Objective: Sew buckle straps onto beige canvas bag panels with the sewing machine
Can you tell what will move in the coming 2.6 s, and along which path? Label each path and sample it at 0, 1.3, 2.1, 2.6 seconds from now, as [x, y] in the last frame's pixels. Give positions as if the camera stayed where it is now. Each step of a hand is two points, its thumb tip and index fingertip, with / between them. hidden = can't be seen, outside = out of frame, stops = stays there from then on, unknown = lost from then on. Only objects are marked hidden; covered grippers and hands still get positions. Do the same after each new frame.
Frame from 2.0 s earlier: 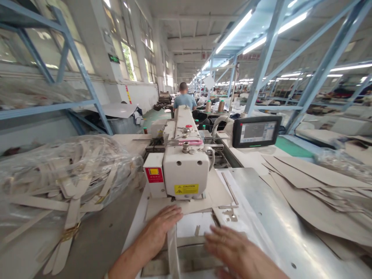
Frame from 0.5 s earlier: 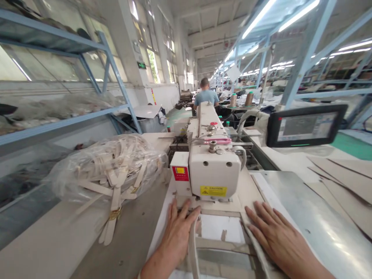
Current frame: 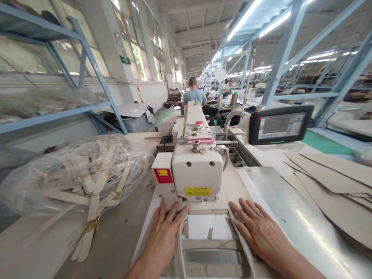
left hand: [179, 222]/[187, 210] [175, 225]/[184, 209] stops

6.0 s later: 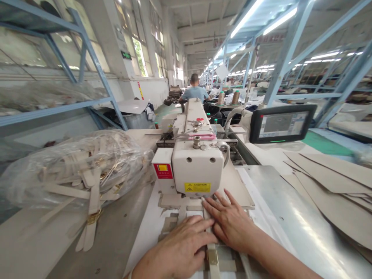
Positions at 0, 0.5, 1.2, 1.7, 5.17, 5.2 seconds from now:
beige strap with gold buckle: [212, 252] [221, 238] [213, 248] [207, 244] hidden hidden
left hand: [203, 253]/[218, 244] [211, 242]/[213, 220] [206, 252]/[209, 228] [200, 262]/[207, 236] [194, 257]/[213, 246] [194, 257]/[213, 246]
right hand: [217, 224]/[202, 203] [215, 213]/[204, 201] [210, 219]/[201, 204] [205, 223]/[198, 208] [230, 219]/[224, 214] [227, 222]/[221, 217]

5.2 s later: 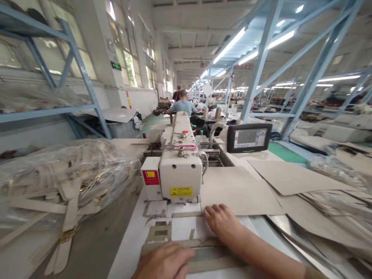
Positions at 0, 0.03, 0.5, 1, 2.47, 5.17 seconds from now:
beige canvas bag panel: [238, 191] [236, 193] [191, 204] [195, 200] [195, 202] [203, 197]
beige strap with gold buckle: [70, 228] [70, 228] [70, 228] [70, 228] [70, 228] [192, 250]
left hand: [177, 258]/[195, 246] [177, 258]/[195, 246] [164, 230]/[176, 229] [155, 209]/[165, 209] [163, 230]/[160, 211] unknown
right hand: [212, 221]/[207, 218] [209, 225]/[204, 221] [181, 266]/[172, 246] [221, 213]/[217, 198] [225, 228]/[216, 216] [200, 230]/[187, 221]

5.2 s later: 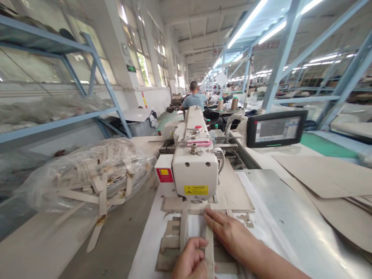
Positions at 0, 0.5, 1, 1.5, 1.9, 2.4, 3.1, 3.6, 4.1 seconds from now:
beige strap with gold buckle: [209, 250] [210, 246] [212, 249] [210, 254] [209, 261] [210, 268] [204, 261] [214, 256] [214, 256]
right hand: [218, 230]/[203, 219] [212, 215]/[200, 206] [213, 213]/[204, 206] [210, 215]/[204, 211] [209, 219]/[203, 209] [211, 223]/[203, 213] [206, 221]/[199, 210] [212, 216]/[206, 205] [211, 217]/[206, 205]

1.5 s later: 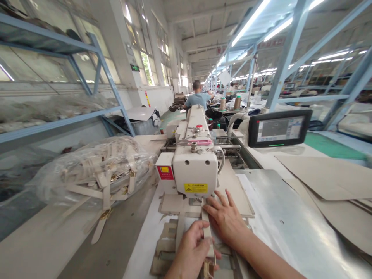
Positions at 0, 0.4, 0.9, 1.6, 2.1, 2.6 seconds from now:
beige strap with gold buckle: [208, 250] [207, 256] [208, 263] [202, 257] [212, 252] [212, 252]
left hand: [215, 236]/[209, 226] [204, 241]/[206, 226] [206, 254]/[208, 231] [194, 251]/[203, 239] [192, 259]/[204, 257] [193, 256]/[205, 255]
right hand: [210, 213]/[203, 208] [209, 217]/[203, 207] [210, 221]/[203, 211] [206, 218]/[199, 207] [212, 214]/[206, 203] [211, 214]/[206, 203]

